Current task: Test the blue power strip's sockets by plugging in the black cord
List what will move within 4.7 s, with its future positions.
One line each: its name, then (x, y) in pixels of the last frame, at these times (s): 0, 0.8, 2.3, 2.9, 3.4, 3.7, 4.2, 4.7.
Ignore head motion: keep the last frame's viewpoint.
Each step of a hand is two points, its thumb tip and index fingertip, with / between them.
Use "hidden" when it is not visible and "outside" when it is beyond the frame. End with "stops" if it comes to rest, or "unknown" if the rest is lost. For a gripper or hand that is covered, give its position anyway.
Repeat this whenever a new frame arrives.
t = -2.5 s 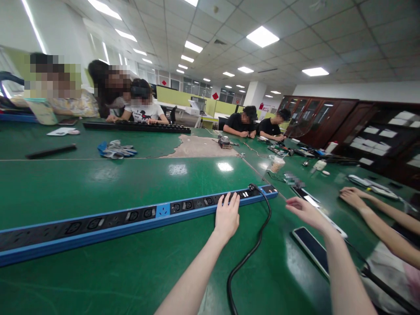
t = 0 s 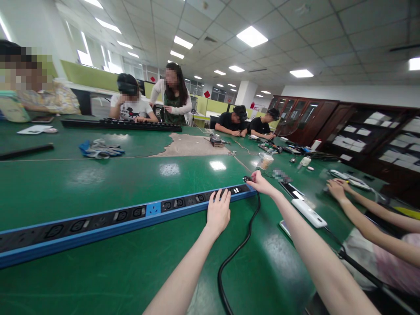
black power cord with plug: (242, 244) (251, 243) (238, 231) (248, 230) stops
right hand: (247, 182)/(251, 177) (257, 180)/(257, 180) (260, 180)/(263, 181) (253, 179)/(258, 182) (254, 184)/(258, 184) stops

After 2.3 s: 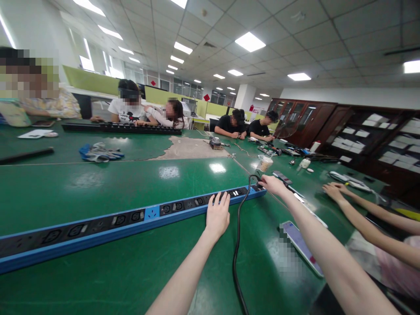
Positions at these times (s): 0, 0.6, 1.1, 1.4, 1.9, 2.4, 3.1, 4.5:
black power cord with plug: (238, 234) (248, 234) stops
right hand: (260, 183)/(262, 183) (253, 182)/(258, 184) (254, 187)/(258, 186) (252, 187)/(256, 186) (252, 187)/(257, 186) (253, 186)/(257, 186) stops

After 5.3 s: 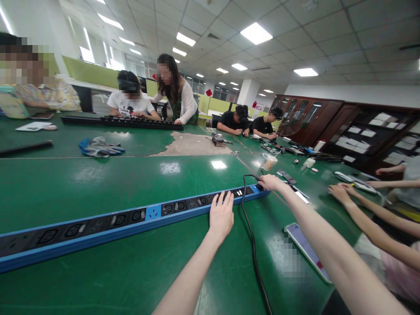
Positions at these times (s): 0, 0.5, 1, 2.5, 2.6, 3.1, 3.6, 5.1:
right hand: (259, 183)/(263, 184) (258, 182)/(262, 183) (260, 180)/(264, 180) (266, 180)/(271, 181) (267, 180)/(271, 181) (267, 179)/(272, 182) (267, 179)/(271, 181) (265, 183)/(268, 185)

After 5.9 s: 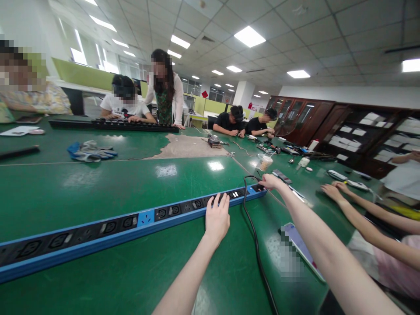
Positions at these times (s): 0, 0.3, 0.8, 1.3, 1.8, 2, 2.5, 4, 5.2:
black power cord with plug: (255, 236) (256, 237) (255, 235) (247, 236) (197, 268) (166, 314) outside outside outside
left hand: (227, 214)/(231, 196) (227, 214)/(231, 196) (227, 213)/(231, 196) (226, 214)/(230, 197) (211, 215)/(219, 211) (164, 206)/(185, 203) (96, 259)/(112, 252) outside outside
right hand: (259, 184)/(264, 185) (259, 183)/(264, 184) (261, 182)/(265, 184) (263, 175)/(265, 176) (228, 186)/(228, 180) (192, 197)/(195, 189) (98, 225)/(115, 223) outside outside

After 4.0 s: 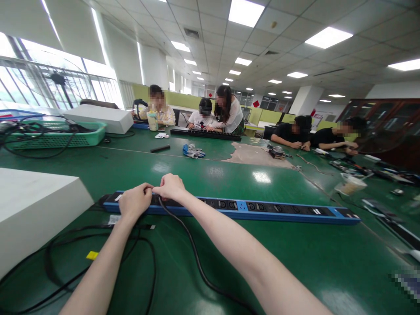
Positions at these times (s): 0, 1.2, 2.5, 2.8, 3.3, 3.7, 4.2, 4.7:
black power cord with plug: (196, 255) (187, 256) (179, 264) (173, 263) stops

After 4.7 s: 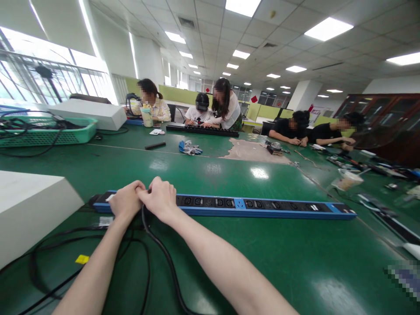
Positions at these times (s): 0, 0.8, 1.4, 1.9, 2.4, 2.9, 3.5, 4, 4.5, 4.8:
black power cord with plug: (169, 262) (211, 258) (254, 249) (231, 246) (226, 247) (212, 209) (219, 222) (215, 210) (234, 276) (218, 209)
left hand: (142, 188)/(143, 190) (140, 188)/(144, 190) (139, 188)/(144, 190) (139, 188)/(144, 190) (139, 188)/(144, 190) (140, 188)/(142, 190) (140, 188)/(144, 190) (140, 188)/(145, 190) (140, 188)/(144, 190) (164, 189)/(167, 190)
right hand: (143, 188)/(153, 185) (172, 188)/(170, 190) (193, 142)/(189, 141) (170, 189)/(166, 190) (165, 194)/(163, 195) (160, 196)/(163, 193) (162, 190)/(168, 189) (168, 191)/(174, 193) (160, 190)/(167, 198) (172, 197)/(180, 192)

